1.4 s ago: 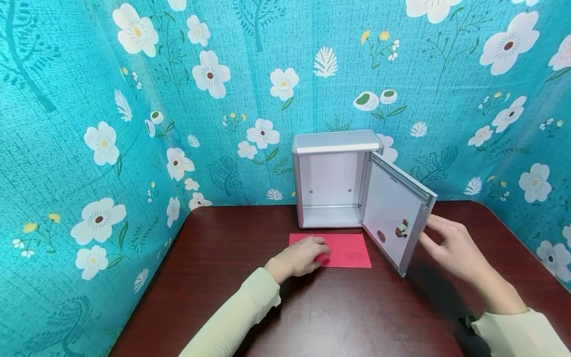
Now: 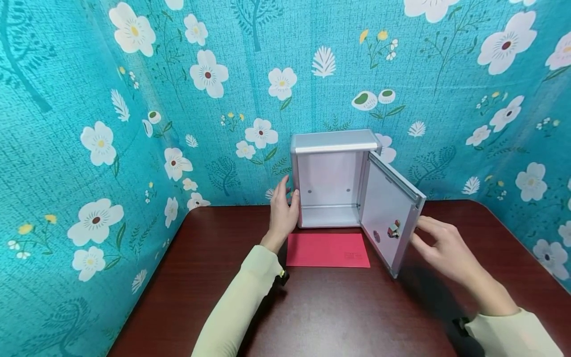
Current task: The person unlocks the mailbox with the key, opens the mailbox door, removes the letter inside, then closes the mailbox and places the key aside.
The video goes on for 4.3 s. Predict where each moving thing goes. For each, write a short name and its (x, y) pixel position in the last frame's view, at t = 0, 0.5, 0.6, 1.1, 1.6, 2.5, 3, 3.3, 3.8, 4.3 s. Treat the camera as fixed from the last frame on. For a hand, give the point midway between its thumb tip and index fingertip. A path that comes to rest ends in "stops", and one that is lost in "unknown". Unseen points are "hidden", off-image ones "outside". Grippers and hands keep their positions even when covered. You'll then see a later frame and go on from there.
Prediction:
silver mailbox door: (390, 212) (387, 213) (386, 213) (379, 213) (366, 212) (351, 207) (345, 204) (343, 203) (339, 199) (336, 195)
black-headed keys: hidden hidden hidden (391, 240) (373, 239) (347, 234) (338, 230) (333, 227) (325, 220) (319, 212)
right hand: (407, 227) (403, 230) (402, 232) (394, 233) (376, 235) (349, 231) (340, 227) (335, 224) (327, 217) (321, 211)

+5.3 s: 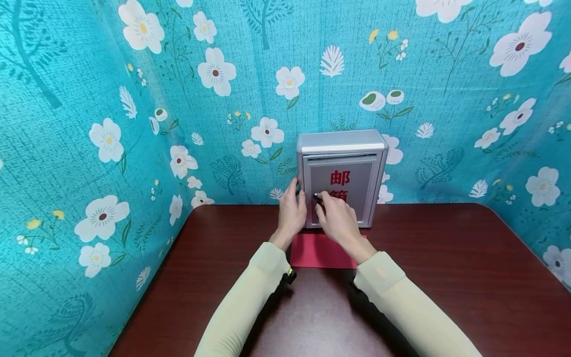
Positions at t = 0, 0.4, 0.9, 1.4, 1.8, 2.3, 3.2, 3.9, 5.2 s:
black-headed keys: (319, 200) (319, 199) (318, 199) (318, 198) (318, 197) (316, 198) (316, 199) (318, 208) (379, 234)
right hand: (321, 201) (321, 198) (321, 201) (321, 200) (321, 201) (318, 201) (319, 201) (321, 211) (383, 236)

